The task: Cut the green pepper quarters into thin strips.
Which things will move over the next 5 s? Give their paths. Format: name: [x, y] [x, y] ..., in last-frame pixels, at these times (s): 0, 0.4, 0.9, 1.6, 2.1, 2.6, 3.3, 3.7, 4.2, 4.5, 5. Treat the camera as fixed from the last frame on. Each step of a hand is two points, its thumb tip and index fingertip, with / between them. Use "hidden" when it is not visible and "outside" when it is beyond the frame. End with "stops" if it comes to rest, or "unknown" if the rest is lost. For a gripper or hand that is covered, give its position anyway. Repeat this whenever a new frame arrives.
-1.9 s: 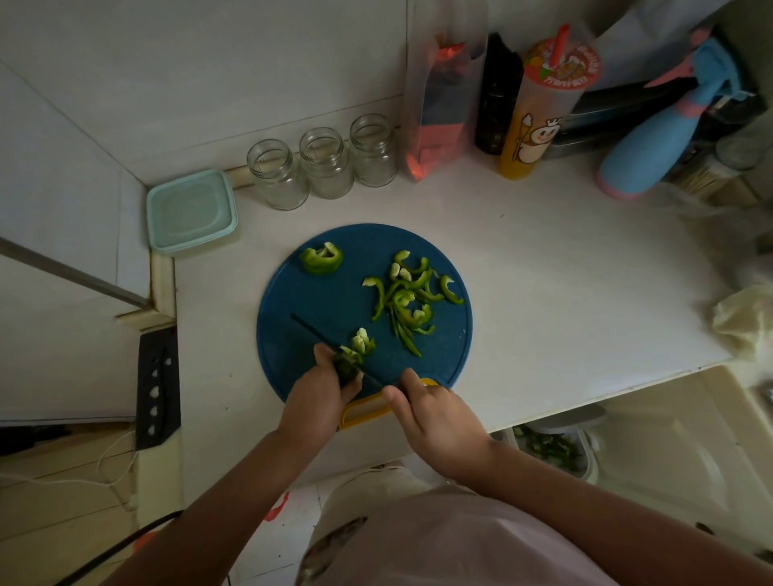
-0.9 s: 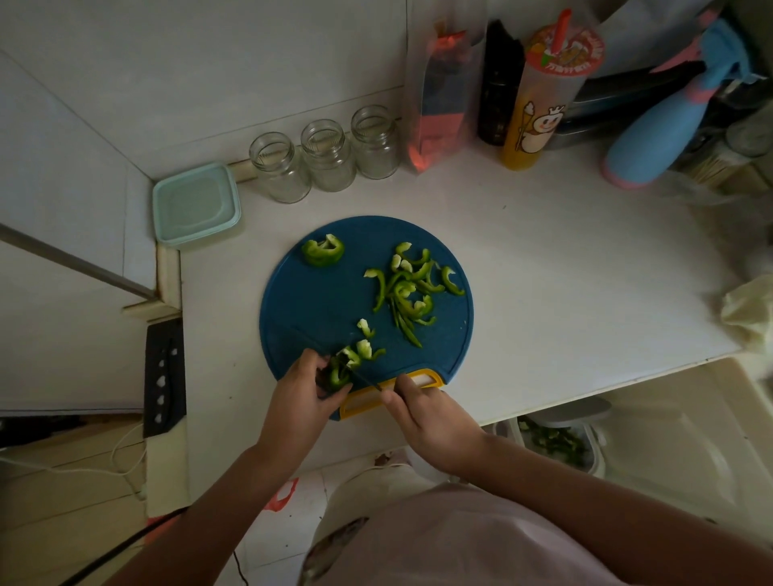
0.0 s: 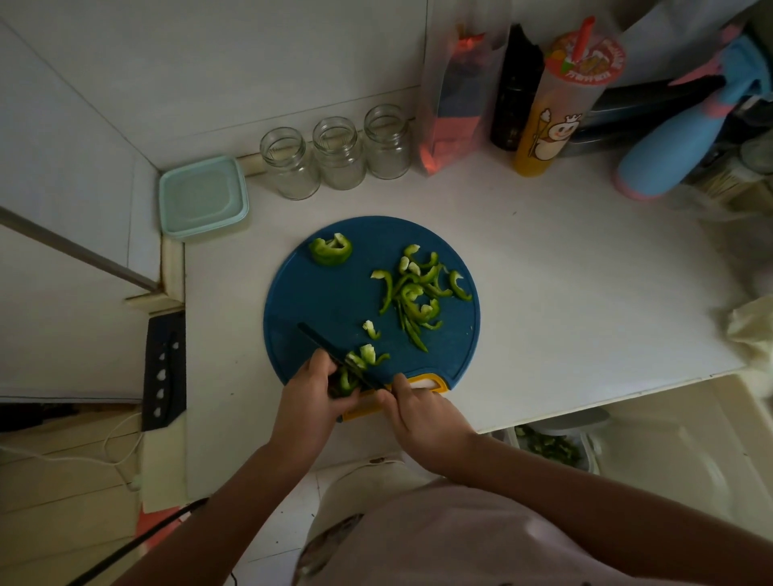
black kitchen knife: [356, 370] [346, 359] [369, 349] [362, 377] [361, 372] [351, 352] [356, 370] [363, 369] [360, 364] [349, 353] [383, 306]
green pepper quarter: [343, 379] [340, 383] [343, 374] [345, 380] [345, 377] [337, 382] [345, 375] [347, 376] [345, 374] [344, 378] [341, 360]
left hand: [361, 389]/[337, 378] [368, 391]/[334, 384] [356, 386]/[333, 378] [368, 387]/[342, 361] [359, 386]/[334, 382] [355, 390]/[331, 385] [368, 381]/[346, 359] [366, 382]/[337, 379] [361, 381]/[334, 382] [365, 388]/[336, 386] [352, 369]/[343, 343]
right hand: [376, 389]/[388, 395] [356, 375]/[374, 375] [388, 371]/[400, 391] [383, 398]/[395, 401] [381, 387]/[390, 401] [365, 359]/[375, 375] [378, 390]/[394, 394] [382, 387]/[398, 390] [378, 376]/[390, 391] [359, 359]/[374, 376] [389, 329]/[405, 348]

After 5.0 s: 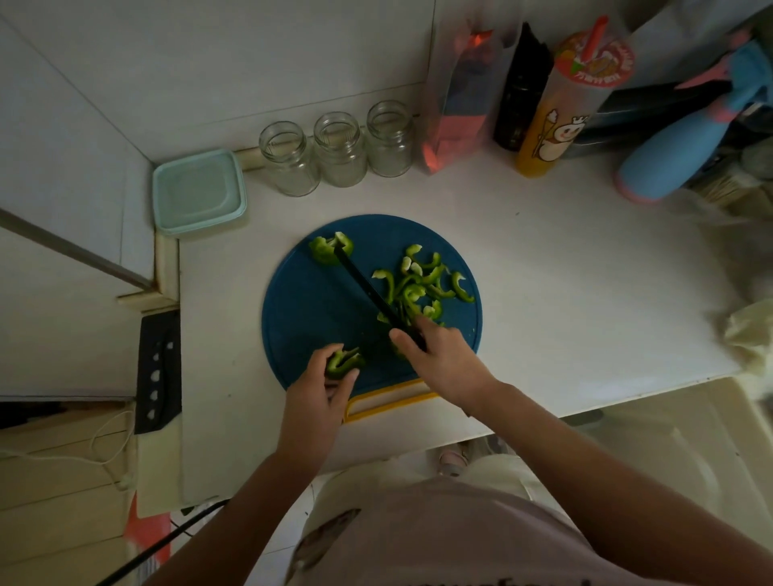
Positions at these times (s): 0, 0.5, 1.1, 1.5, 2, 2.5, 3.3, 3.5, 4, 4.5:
black kitchen knife: [386, 308] [373, 354] [366, 374] [370, 374] [372, 370] [354, 357] [369, 375] stops
green pepper quarter: [343, 362] [355, 375] stops
left hand: [355, 372]/[345, 345] [373, 388]/[351, 375] [370, 381]/[346, 360] [377, 379]/[350, 355] [375, 383]/[350, 374] [383, 388]/[351, 380] [377, 387]/[349, 373] [377, 386]/[349, 370] [379, 388]/[354, 369] [380, 390]/[355, 383]
right hand: [393, 331]/[409, 351] [388, 364]/[426, 405] [394, 387]/[424, 421] [393, 383]/[424, 420] [393, 376]/[423, 413] [365, 363]/[393, 398] [391, 378]/[428, 419] stops

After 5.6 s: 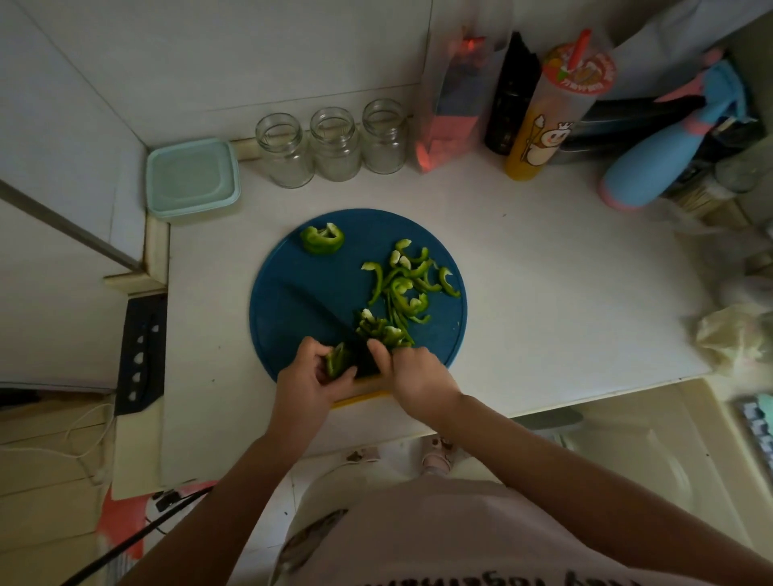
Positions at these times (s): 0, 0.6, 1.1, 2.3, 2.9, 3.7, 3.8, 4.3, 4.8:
black kitchen knife: [350, 336] [344, 357] [349, 360] [338, 352] [338, 341] [332, 347] [334, 350] [341, 360] [347, 359]
green pepper quarter: [336, 360] [342, 363] [342, 362] [333, 363] [319, 351] [330, 348] stops
left hand: [357, 372]/[335, 362] [361, 368]/[337, 349] [360, 368]/[339, 348] [357, 373]/[331, 370] [339, 364]/[320, 351] [341, 359]/[325, 345] [343, 359]/[327, 343] [346, 358]/[329, 335] [346, 357]/[332, 338]
right hand: [367, 343]/[390, 383] [363, 368]/[396, 409] [367, 371]/[404, 413] [346, 362]/[371, 391] [352, 348]/[375, 389] [351, 364]/[387, 399] [352, 366]/[387, 403] [360, 375]/[392, 407] [369, 375]/[399, 410]

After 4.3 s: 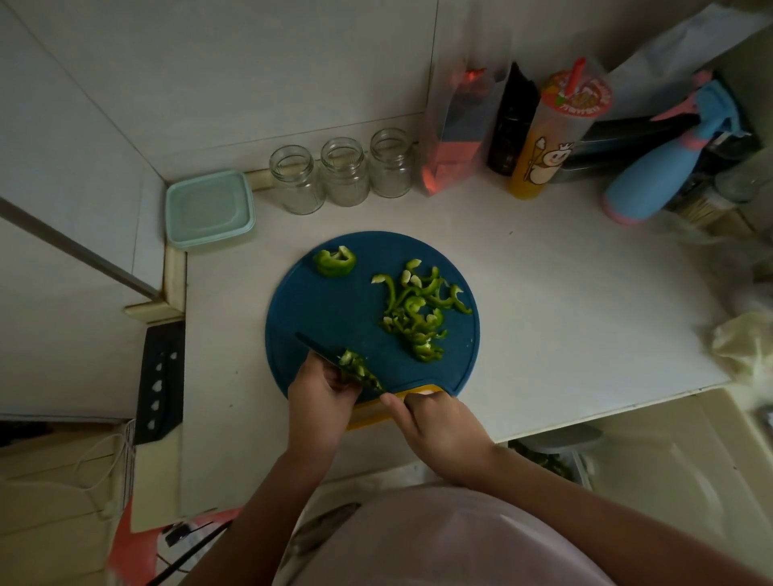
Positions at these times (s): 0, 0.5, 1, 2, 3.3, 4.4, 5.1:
black kitchen knife: [360, 381] [366, 380] [365, 380] [360, 372] [366, 369] [379, 372] [378, 371]
green pepper quarter: [345, 370] [347, 371] [347, 370] [346, 370] [358, 363] [363, 366] [366, 363]
left hand: [363, 379]/[346, 356] [364, 378]/[350, 359] [365, 380]/[349, 365] [363, 378]/[345, 376] [369, 376]/[354, 365] [376, 376]/[360, 368] [374, 375]/[360, 367]
right hand: [380, 395]/[412, 427] [389, 395]/[419, 430] [384, 395]/[414, 428] [376, 380]/[408, 419] [388, 383]/[426, 422] [398, 385]/[427, 424] [397, 381]/[429, 425]

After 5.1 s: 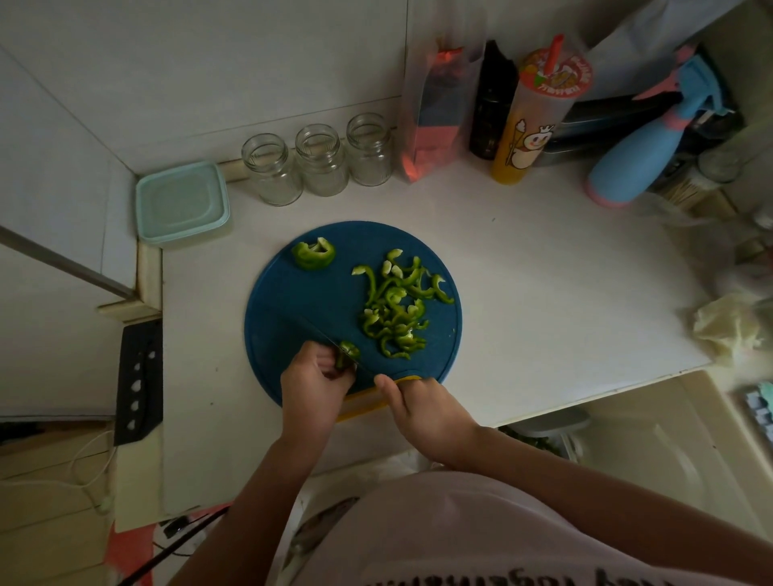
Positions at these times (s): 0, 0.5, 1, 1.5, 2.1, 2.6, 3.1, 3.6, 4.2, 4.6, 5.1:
black kitchen knife: [356, 365] [364, 369] [357, 366] [360, 341] [354, 365] [354, 372] [354, 372] [351, 371] [344, 361] [336, 357] [348, 359]
left hand: [354, 369]/[339, 361] [353, 369]/[338, 359] [353, 371]/[338, 365] [347, 364]/[329, 344] [351, 368]/[335, 347] [355, 369]/[341, 359] [353, 368]/[342, 360] [352, 367]/[342, 360] [349, 363]/[346, 367] [344, 365]/[340, 375] [350, 366]/[350, 364]
right hand: [375, 375]/[408, 418] [381, 380]/[405, 419] [368, 373]/[393, 407] [376, 346]/[398, 394] [372, 380]/[406, 417] [372, 389]/[398, 415] [371, 385]/[396, 413] [367, 386]/[393, 408] [355, 365]/[387, 408] [346, 364]/[376, 402] [357, 369]/[388, 400]

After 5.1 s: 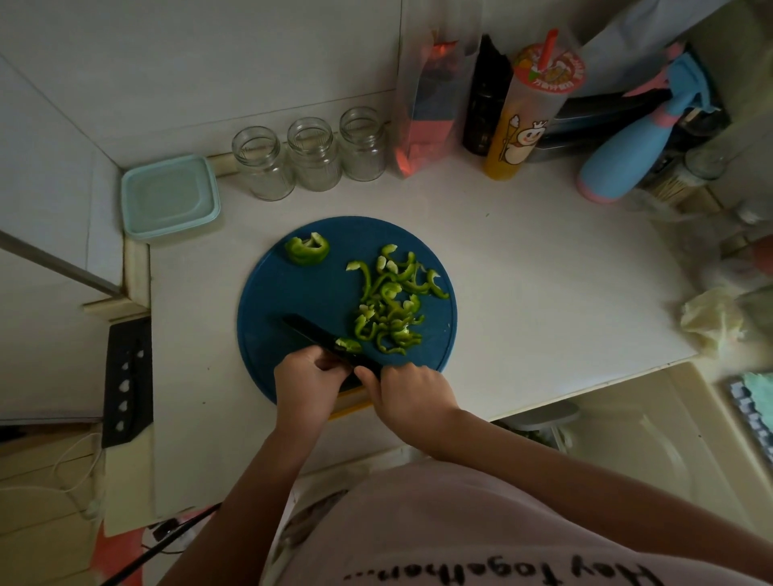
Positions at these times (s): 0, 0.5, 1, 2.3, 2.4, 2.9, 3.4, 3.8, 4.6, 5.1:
black kitchen knife: [344, 355] [340, 349] [347, 333] [339, 364] [338, 366] [339, 358] [330, 363] [335, 366] [342, 361] [333, 355]
green pepper quarter: hidden hidden [323, 359] [310, 355] [304, 353] [316, 346] [318, 351] [319, 351] [319, 344] [316, 342]
left hand: [346, 363]/[345, 361] [351, 365]/[348, 364] [337, 370]/[319, 345] [316, 368]/[308, 350] [311, 363]/[302, 351] [319, 352]/[312, 345] [314, 359]/[314, 350] [316, 359]/[314, 349] stops
right hand: [354, 365]/[385, 396] [349, 361]/[378, 382] [357, 332]/[383, 381] [357, 371]/[369, 405] [355, 371]/[370, 407] [356, 364]/[375, 401] [347, 374]/[380, 412] [352, 376]/[383, 412] [362, 367]/[395, 405] [352, 363]/[385, 400]

